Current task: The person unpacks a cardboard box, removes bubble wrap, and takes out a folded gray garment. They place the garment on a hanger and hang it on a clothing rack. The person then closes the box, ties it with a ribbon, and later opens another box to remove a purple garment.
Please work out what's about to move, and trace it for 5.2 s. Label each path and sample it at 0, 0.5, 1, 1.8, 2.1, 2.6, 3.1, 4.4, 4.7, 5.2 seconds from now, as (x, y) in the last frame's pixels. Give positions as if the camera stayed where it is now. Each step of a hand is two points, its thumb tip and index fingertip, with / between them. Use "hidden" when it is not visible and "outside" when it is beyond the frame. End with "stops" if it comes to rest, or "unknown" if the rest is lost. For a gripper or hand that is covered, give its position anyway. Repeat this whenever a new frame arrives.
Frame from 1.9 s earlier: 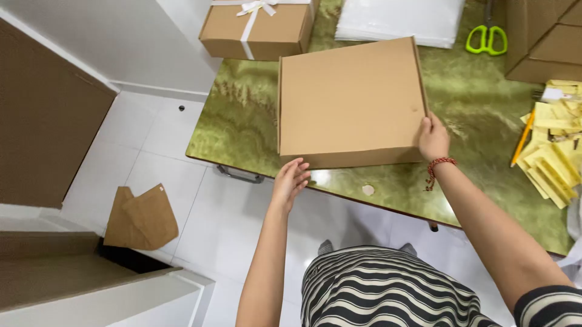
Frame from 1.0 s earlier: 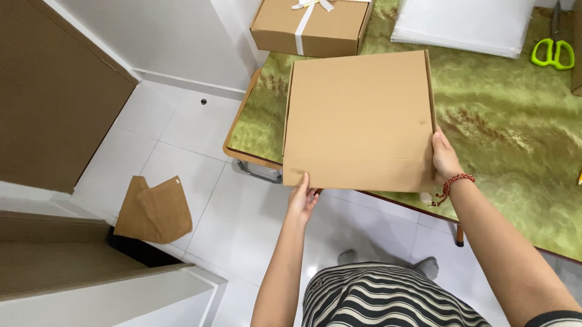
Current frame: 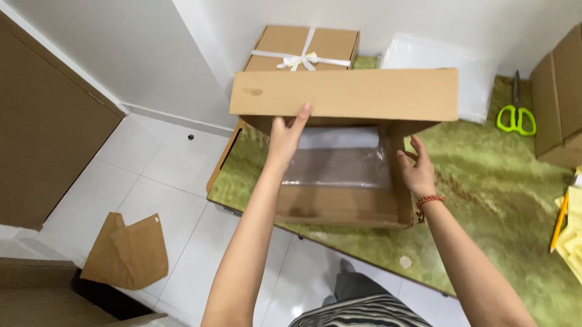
brown cardboard mailer box: (344, 150) (335, 125) (327, 126) (320, 129) stops
clear plastic zip bag: (335, 163) (335, 163) (335, 163) (326, 137) (328, 135) (346, 179) (353, 212) (367, 215) (357, 215) (358, 216)
left hand: (312, 104)/(288, 106) (315, 152)/(298, 134) (283, 192)/(290, 165) (276, 146)/(254, 128) (266, 129)/(256, 119) (270, 171)/(254, 152) (307, 278)/(306, 277) (336, 299)/(343, 316) (314, 299)/(319, 316) (313, 297)/(311, 310)
right hand: (399, 154)/(413, 135) (388, 95)/(391, 76) (371, 75)/(372, 77) (388, 118)/(382, 112) (380, 132)/(388, 115) (416, 150)/(416, 135) (462, 237)/(447, 228) (339, 303)/(341, 322) (379, 276)/(376, 288) (457, 240)/(449, 250)

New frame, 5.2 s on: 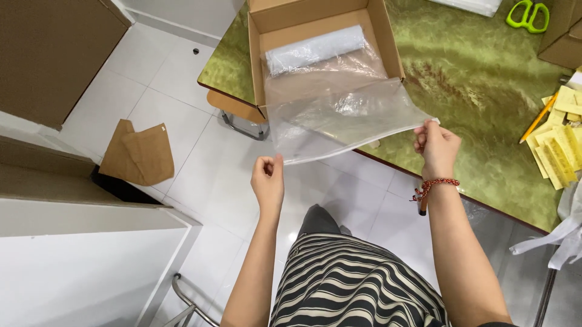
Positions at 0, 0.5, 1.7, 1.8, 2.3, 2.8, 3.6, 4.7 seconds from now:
clear plastic zip bag: (336, 100) (344, 100) (342, 103) (344, 104) (339, 93) (342, 105) (343, 98) (331, 47)
gray T-shirt: (315, 50) (315, 50) (315, 50) (315, 50) (315, 50) (315, 50) (327, 53) (316, 9)
left hand: (279, 157)/(276, 168) (346, 153)/(334, 139) (301, 135)/(310, 103) (301, 139)/(312, 107) (272, 118)/(281, 108) (245, 62)/(251, 59) (280, 68)/(282, 55) outside
right hand: (425, 121)/(415, 131) (435, 110)/(425, 122) (383, 144)/(391, 126) (372, 132)/(380, 117) (330, 88)/(324, 83) (334, 81)/(330, 80) (290, 54)/(310, 68) outside/(313, 21)

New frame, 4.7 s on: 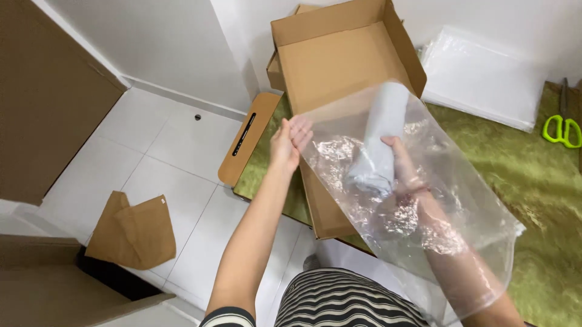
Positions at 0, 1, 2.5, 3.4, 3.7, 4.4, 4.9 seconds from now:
clear plastic zip bag: (414, 195) (335, 156) (341, 164) (370, 201) stops
gray T-shirt: (380, 141) (457, 186) (457, 234) outside outside outside outside
left hand: (283, 118)/(296, 116) (228, 165)/(234, 163) (302, 196)/(274, 189) outside outside outside outside
right hand: (381, 138)/(372, 147) (458, 200)/(467, 178) (439, 249)/(463, 240) outside outside outside outside

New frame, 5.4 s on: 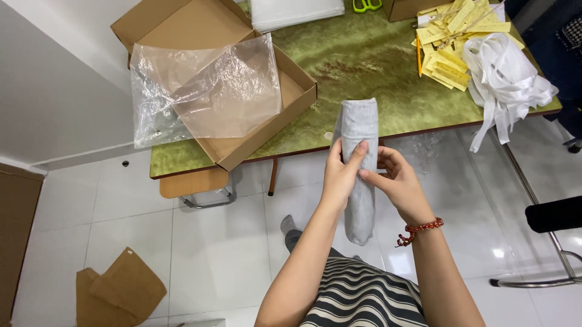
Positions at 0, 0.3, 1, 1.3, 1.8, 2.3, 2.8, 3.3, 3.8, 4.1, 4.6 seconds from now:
gray T-shirt: (360, 171) (371, 173) (355, 179) (365, 180) (356, 164) (354, 161) (366, 173) (361, 170) (371, 184) (387, 199) (494, 178)
left hand: (370, 141)/(358, 132) (378, 152)/(357, 132) (359, 143)/(346, 129) (360, 146)/(358, 143) (344, 138)/(346, 136) (365, 141)/(351, 137) (367, 144)/(365, 145) (355, 139)/(363, 140) (369, 153)/(367, 140) (405, 184)/(388, 153) (489, 197)/(465, 177)
right hand: (355, 174)/(369, 151) (356, 170)/(372, 162) (361, 165)/(366, 151) (360, 164)/(377, 146) (353, 168)/(368, 153) (346, 177)/(365, 143) (358, 175)/(369, 166) (377, 160)/(387, 154) (369, 161)/(383, 153) (400, 153)/(407, 154) (523, 153)/(520, 154)

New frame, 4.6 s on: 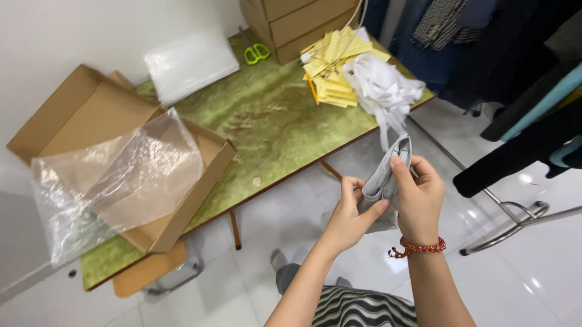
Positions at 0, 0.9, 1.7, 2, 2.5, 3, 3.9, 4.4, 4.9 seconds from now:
gray T-shirt: (384, 186) outside outside outside outside outside (570, 88) (532, 63) (520, 49)
left hand: (385, 205)/(365, 191) outside outside outside outside outside outside outside outside
right hand: (394, 159)/(393, 161) outside outside outside outside outside outside outside outside

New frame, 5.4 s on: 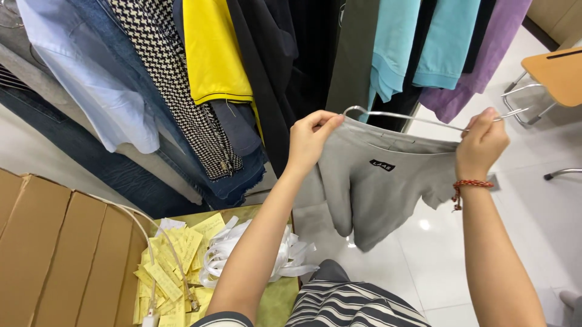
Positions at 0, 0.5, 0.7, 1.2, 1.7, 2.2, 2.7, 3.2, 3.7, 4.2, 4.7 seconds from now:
gray T-shirt: (387, 182) (386, 179) (389, 181) (395, 194) (401, 192) (403, 183) (369, 191) (368, 176) (346, 67) (335, 28) (329, 30)
white wire hanger: (441, 127) (448, 133) (446, 138) (449, 142) (438, 136) (400, 128) (353, 138) (334, 88) outside outside outside
left hand: (341, 118)/(343, 122) (341, 118)/(342, 120) (339, 122)/(339, 124) (317, 115)/(323, 127) (354, 152)/(337, 154) (339, 132)/(329, 130) (302, 128)/(307, 123) (315, 91)/(308, 71) (310, 82)/(316, 76) (305, 29)/(310, 22) (313, 18)/(312, 4)
right hand: (494, 111)/(469, 130) (499, 116)/(484, 133) (480, 113)/(470, 132) (475, 115)/(475, 140) (462, 105)/(454, 133) (414, 129)/(416, 116) (433, 188)/(428, 200) (399, 171)/(379, 157) (357, 13)/outside outside outside

